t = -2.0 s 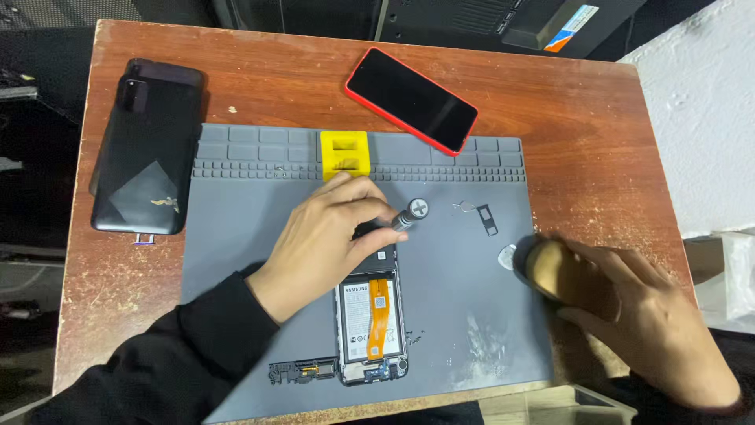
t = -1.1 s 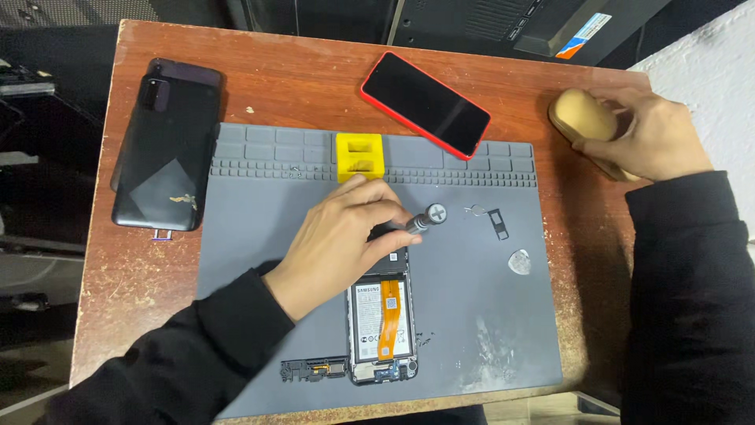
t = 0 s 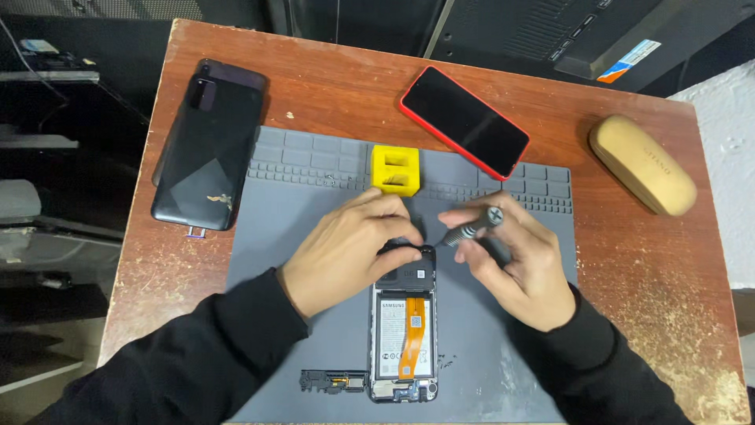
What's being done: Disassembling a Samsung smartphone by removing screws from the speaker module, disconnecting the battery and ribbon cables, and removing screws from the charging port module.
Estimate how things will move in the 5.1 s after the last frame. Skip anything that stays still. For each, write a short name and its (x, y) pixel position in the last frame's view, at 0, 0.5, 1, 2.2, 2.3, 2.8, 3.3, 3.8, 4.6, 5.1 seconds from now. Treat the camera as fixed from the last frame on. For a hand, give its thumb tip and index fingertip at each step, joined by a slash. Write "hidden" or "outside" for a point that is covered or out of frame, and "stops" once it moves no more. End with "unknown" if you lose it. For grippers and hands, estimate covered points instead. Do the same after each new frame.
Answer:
precision screwdriver: (468, 229) (472, 232) (466, 239) (481, 251) (477, 254) (475, 257) (475, 258) (479, 242) (482, 266) (472, 276)
left hand: (418, 257)/(415, 245) (420, 257)/(417, 249) (419, 257)/(416, 248) (420, 271)/(415, 249) (420, 274)/(417, 249) (421, 272)/(414, 249) (422, 273)/(415, 249) (425, 256)/(421, 238) (420, 242)/(410, 236) (420, 250)/(409, 243)
right hand: (461, 239)/(455, 245) (457, 240)/(453, 222) (454, 250)/(443, 230) (467, 254)/(457, 248) (461, 259)/(456, 253) (456, 264)/(460, 257) (456, 267)/(459, 260) (462, 248)/(458, 236) (461, 275)/(458, 265) (453, 282)/(446, 275)

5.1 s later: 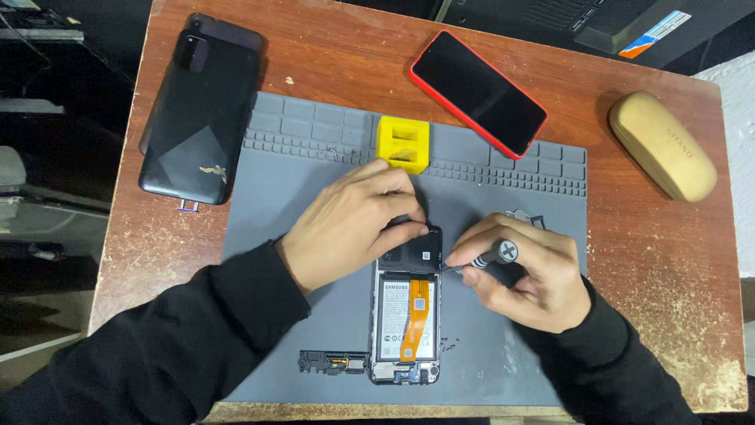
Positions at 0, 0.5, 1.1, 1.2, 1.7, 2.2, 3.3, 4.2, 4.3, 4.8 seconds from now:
left hand: (426, 230)/(415, 223) (425, 232)/(413, 225) (424, 233)/(412, 226) (425, 233)/(413, 226) (422, 257)/(417, 227) (418, 278)/(416, 227) (420, 271)/(412, 227) stops
right hand: (463, 266)/(455, 258) (465, 270)/(455, 262) (464, 272)/(457, 262) (461, 279)/(453, 260) (465, 275)/(453, 262) (458, 280)/(453, 264) (451, 284)/(453, 259) (457, 275)/(453, 253) stops

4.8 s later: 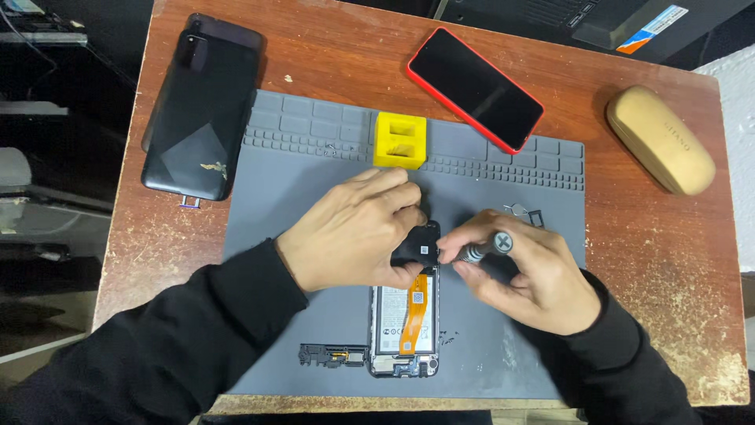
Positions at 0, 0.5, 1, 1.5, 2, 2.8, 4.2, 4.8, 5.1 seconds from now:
precision screwdriver: (478, 251) (482, 253) (479, 256) (475, 258) (471, 266) (465, 268) (494, 260) (505, 252) (506, 252)
left hand: (418, 263)/(408, 224) (415, 264)/(405, 226) (416, 266)/(405, 226) (416, 266)/(411, 223) (414, 267)/(409, 224) (416, 265)/(410, 224) (439, 268)/(432, 262) (444, 254)/(431, 258) (443, 251)/(432, 258)
right hand: (457, 264)/(458, 249) (463, 260)/(452, 253) (460, 266)/(447, 256) (464, 265)/(450, 258) (443, 293)/(440, 263) (441, 288)/(437, 263) (468, 264)/(459, 259) (479, 254)/(474, 252) (480, 254)/(476, 252)

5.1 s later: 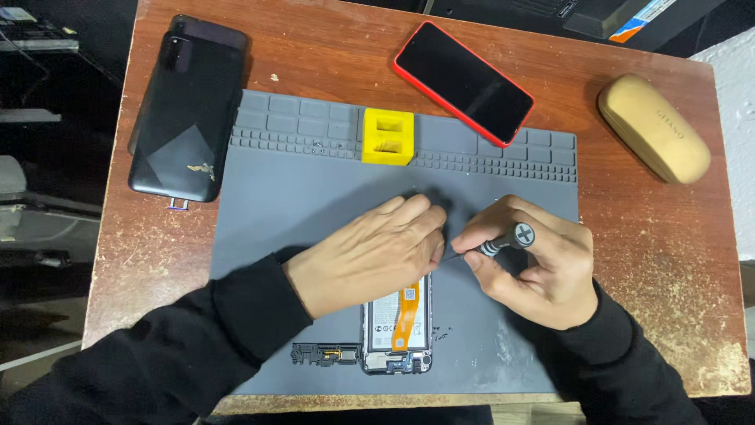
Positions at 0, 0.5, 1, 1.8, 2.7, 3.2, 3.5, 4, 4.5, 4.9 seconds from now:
precision screwdriver: (494, 244) (502, 231) (489, 210) (482, 211) (483, 208) (483, 203) (472, 214) (454, 217) stops
left hand: (435, 245)/(424, 253) (405, 203)/(401, 202) (404, 199)/(391, 205) (408, 209)/(404, 206) (415, 213)/(413, 203) (410, 205)/(400, 207) (393, 202)/(386, 204) (384, 210)/(377, 217) stops
right hand: (468, 248)/(464, 245) (474, 232)/(473, 232) (464, 214)/(462, 206) (459, 215)/(455, 204) (456, 214)/(455, 203) (459, 206)/(459, 198) (449, 220)/(451, 213) (432, 226)/(436, 226) (427, 225)/(429, 216) (426, 225)/(430, 220)

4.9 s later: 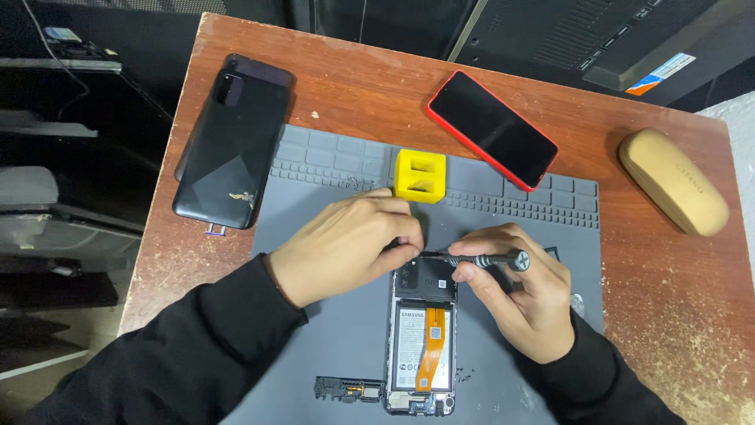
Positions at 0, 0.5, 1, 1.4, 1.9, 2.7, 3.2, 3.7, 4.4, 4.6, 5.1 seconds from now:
precision screwdriver: (484, 260) (467, 233) (459, 242) (461, 242) (468, 249) (472, 250) stops
left hand: (415, 246)/(405, 254) (413, 247)/(405, 257) (411, 250)/(406, 256) (411, 248)/(406, 256) (419, 295)/(407, 258) (418, 299)/(404, 251) (417, 299)/(402, 254) (415, 298)/(409, 253) (415, 290)/(408, 255) stops
right hand: (459, 267)/(463, 262) (446, 252)/(452, 231) (448, 252)/(432, 236) (441, 256)/(447, 232) (456, 256)/(447, 241) (454, 259)/(447, 243) stops

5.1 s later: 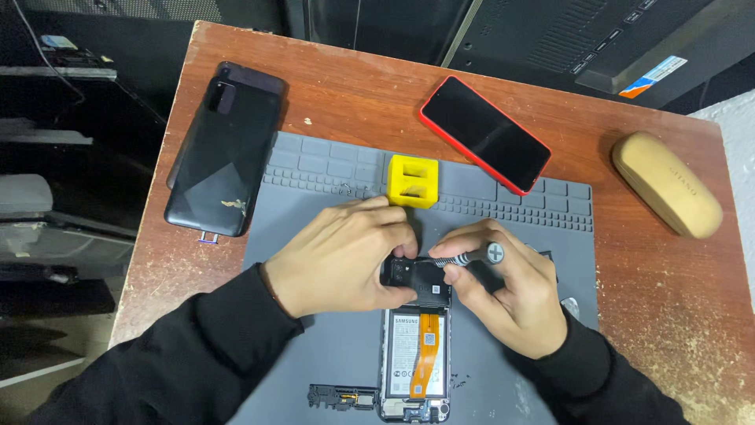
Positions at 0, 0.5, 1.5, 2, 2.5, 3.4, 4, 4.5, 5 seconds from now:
precision screwdriver: (467, 257) (466, 259) (466, 262) (512, 219) (475, 209) (470, 224) (484, 239) (468, 247) (466, 248)
left hand: (408, 292)/(401, 261) (409, 292)/(401, 260) (408, 294)/(402, 259) (410, 223)/(407, 153) (408, 221)/(410, 164) (407, 221)/(408, 166) (407, 220)/(407, 164) (407, 220)/(406, 159) (406, 222)/(405, 157)
right hand: (451, 265)/(442, 252) (450, 268)/(442, 254) (450, 269)/(443, 255) (488, 224)/(492, 211) (454, 218)/(457, 202) (449, 228)/(452, 217) (463, 244)/(462, 233) (449, 253)/(446, 245) (446, 253)/(443, 245)

